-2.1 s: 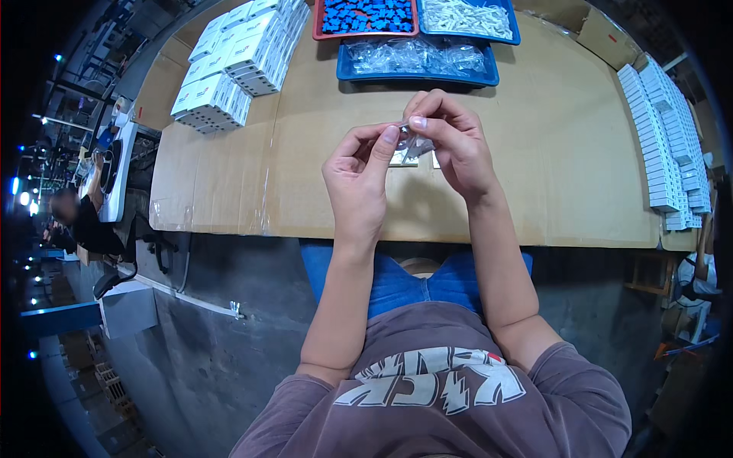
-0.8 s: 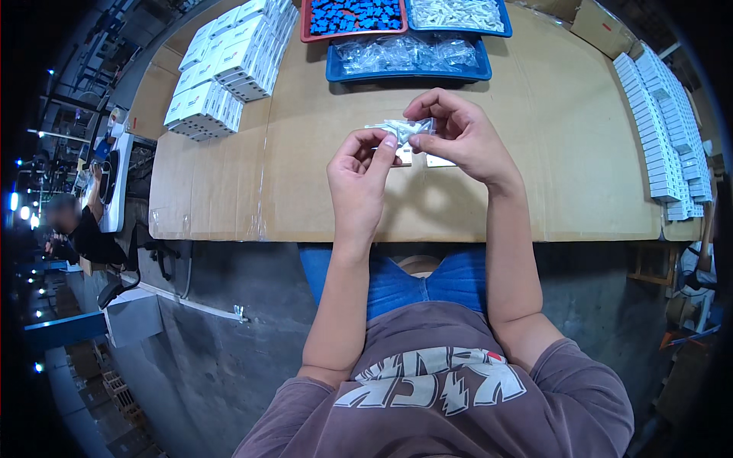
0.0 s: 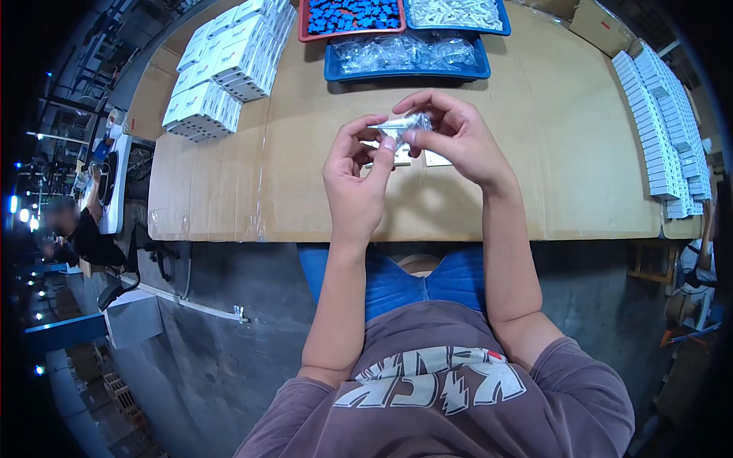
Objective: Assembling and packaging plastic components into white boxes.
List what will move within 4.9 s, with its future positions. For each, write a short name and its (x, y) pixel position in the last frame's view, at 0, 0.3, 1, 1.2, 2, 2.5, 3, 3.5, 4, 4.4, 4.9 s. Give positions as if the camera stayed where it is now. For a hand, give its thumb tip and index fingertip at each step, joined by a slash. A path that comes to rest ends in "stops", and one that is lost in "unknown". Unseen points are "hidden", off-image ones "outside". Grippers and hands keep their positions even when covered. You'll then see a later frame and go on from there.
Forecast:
small clear bag of screws and wall plugs: (402, 127) (399, 129) (393, 127) (390, 124) (389, 147) (392, 156) (389, 147) stops
left hand: (392, 142)/(384, 120) (390, 140)/(376, 122) (388, 143)/(383, 127) (380, 136)/(378, 126) (379, 152)/(378, 144) (381, 168)/(378, 158) (387, 181)/(365, 125) (390, 178)/(372, 128) stops
right hand: (404, 141)/(398, 114) (404, 139)/(396, 121) (408, 130)/(400, 112) (408, 129)/(398, 114) (401, 148)/(404, 144) (410, 155)/(407, 149) (404, 121)/(403, 118) outside outside outside outside

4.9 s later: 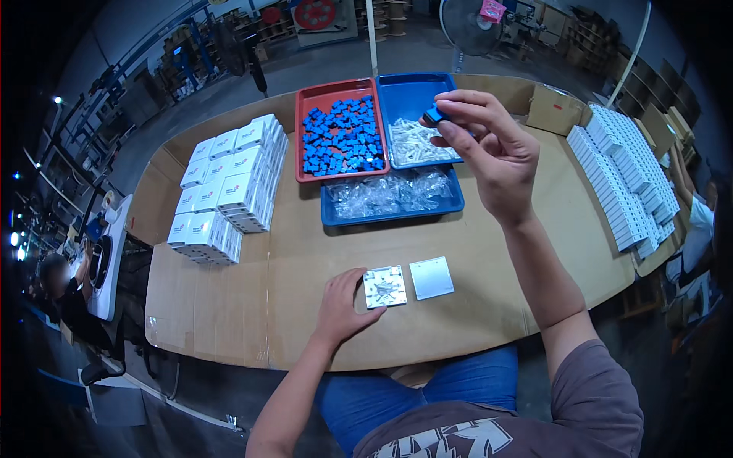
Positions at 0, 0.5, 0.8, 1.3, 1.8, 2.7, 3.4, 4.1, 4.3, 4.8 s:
small clear bag of screws and wall plugs: (385, 287) (385, 287) (385, 287) (385, 287) (385, 287) (385, 287) (385, 287) (384, 288) (378, 297) (380, 322)
white plastic box base: (385, 287) (385, 287) (385, 287) (385, 287) (385, 287) (385, 287) (385, 287) (383, 288) (377, 300) (381, 323)
small blue plastic connector: (433, 116) (434, 188) (420, 231) (389, 264) (371, 277) (370, 275) (370, 274) (371, 272) (371, 284) (405, 324)
right hand: (448, 129)/(442, 101) (450, 202)/(440, 177) (428, 249)/(422, 216) (393, 273)/(387, 260) (377, 282)/(373, 269) (376, 281)/(374, 272) (385, 284)/(378, 264) (444, 294)/(443, 271) (457, 271)/(459, 272) (441, 289)/(451, 264)

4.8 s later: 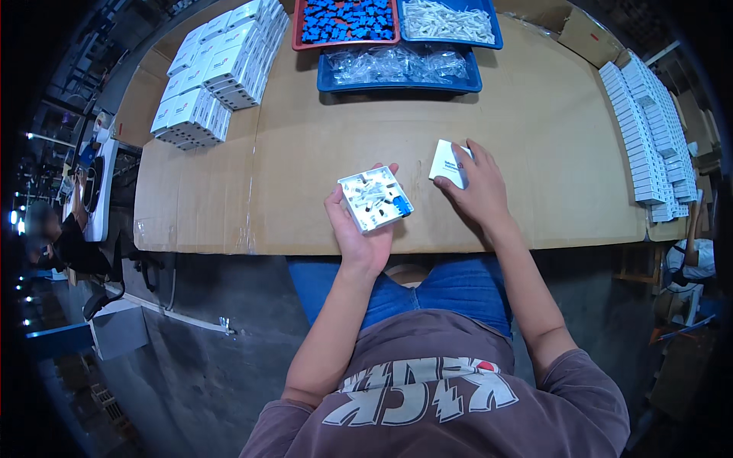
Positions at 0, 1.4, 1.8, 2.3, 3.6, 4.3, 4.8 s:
small clear bag of screws and wall plugs: (373, 198) (394, 209) (400, 211) (395, 213) hidden hidden hidden
white plastic box base: (374, 199) (394, 210) (402, 212) (399, 216) (398, 213) (399, 219) (394, 232)
white square lid with logo: (451, 165) (420, 179) (401, 187) (399, 199) (396, 198) (396, 204) (400, 220)
small blue plastic connector: (402, 205) (421, 221) (427, 221) (423, 221) (419, 219) (421, 223) hidden
left hand: (334, 186)/(373, 164) (357, 189)/(406, 184) (368, 191)/(408, 184) (369, 192)/(407, 185) (381, 186)/(410, 183) (377, 187)/(407, 186) (365, 190)/(404, 187)
right hand: (447, 173)/(461, 149) (440, 150)/(405, 136) (406, 184)/(382, 173) (393, 198)/(375, 190) (382, 192)/(390, 210) (389, 201)/(377, 200) (401, 236)/(379, 196)

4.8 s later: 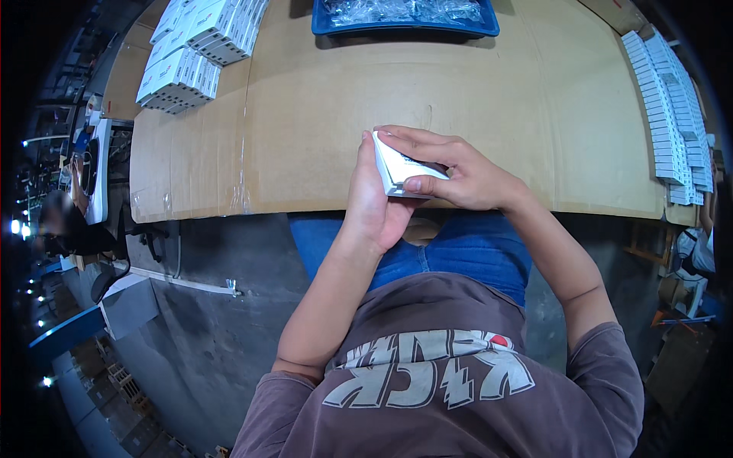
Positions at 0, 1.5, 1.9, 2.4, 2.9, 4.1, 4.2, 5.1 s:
white plastic box base: (401, 183) (378, 123) (428, 133) (422, 146) (421, 156) (425, 154) (423, 154) (415, 137)
white square lid with logo: (407, 168) (387, 141) (423, 149) (423, 162) (424, 170) (426, 169) (425, 169) (417, 153)
left hand: (366, 136)/(411, 134) (373, 161)/(376, 131) (395, 154)/(366, 103) (415, 175)/(399, 132) (415, 183)/(405, 143) (405, 181)/(396, 147) (405, 181)/(396, 147) (404, 167)/(389, 142)
right hand: (409, 189)/(383, 142) (418, 166)/(413, 119) (424, 155)/(438, 99) (437, 177)/(436, 136) (435, 183)/(436, 145) (437, 184)/(438, 141) (437, 182)/(436, 142) (445, 150)/(442, 118)

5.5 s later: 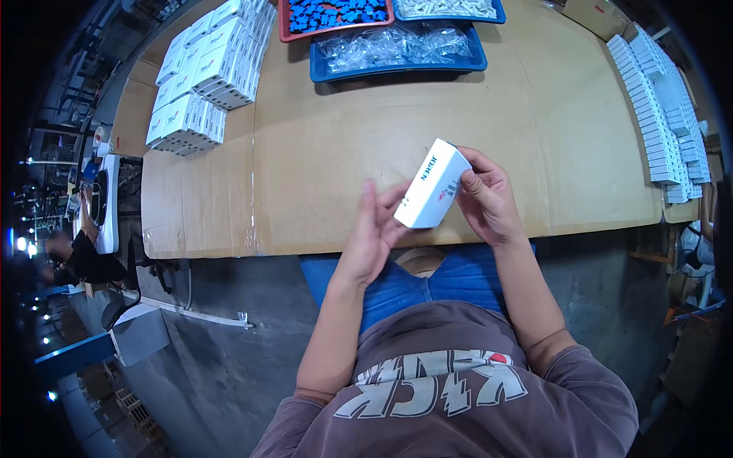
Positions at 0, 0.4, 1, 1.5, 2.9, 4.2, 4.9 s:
white plastic box base: (428, 183) (415, 159) (522, 154) (663, 108) (657, 85) hidden hidden
white square lid with logo: (442, 191) (409, 152) (518, 154) (663, 105) (656, 83) hidden hidden
left hand: (369, 184)/(400, 173) (412, 194)/(400, 173) (423, 205)/(419, 187) (424, 198)/(422, 185) (432, 196)/(424, 184) (281, 208)/(268, 200) (294, 216)/(284, 208)
right hand: (464, 173)/(447, 150) (459, 176)/(463, 131) (527, 162)/(535, 119) (651, 99)/(671, 105) (650, 79)/(662, 84) outside/(352, 1) (253, 2)/outside

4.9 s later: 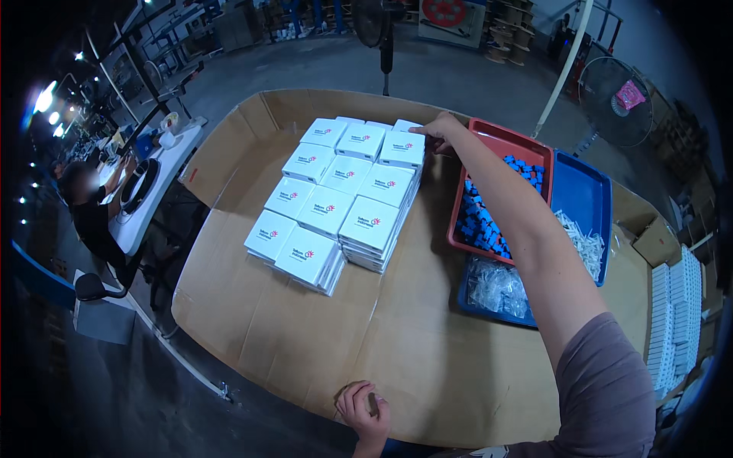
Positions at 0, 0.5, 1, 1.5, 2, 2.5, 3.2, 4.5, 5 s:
white plastic box with logo lid: (409, 127) (423, 103) (553, 194) (483, 417) (493, 426) (496, 428) (492, 428) (479, 420) (480, 427)
left hand: (378, 398)/(372, 388) (380, 393)/(374, 384) (372, 390)/(366, 382) (482, 401)/(498, 404) (495, 417)/(501, 409) (496, 419)/(502, 411) (487, 420)/(498, 412) (482, 418)/(481, 395) (485, 427)/(479, 394)
right hand: (410, 131)/(427, 137) (426, 104)/(437, 100) (577, 211)/(585, 189) (503, 410)/(498, 396) (501, 429)/(507, 409) (496, 450)/(504, 411) (496, 454)/(498, 417) (510, 439)/(503, 410) (478, 440)/(488, 417)

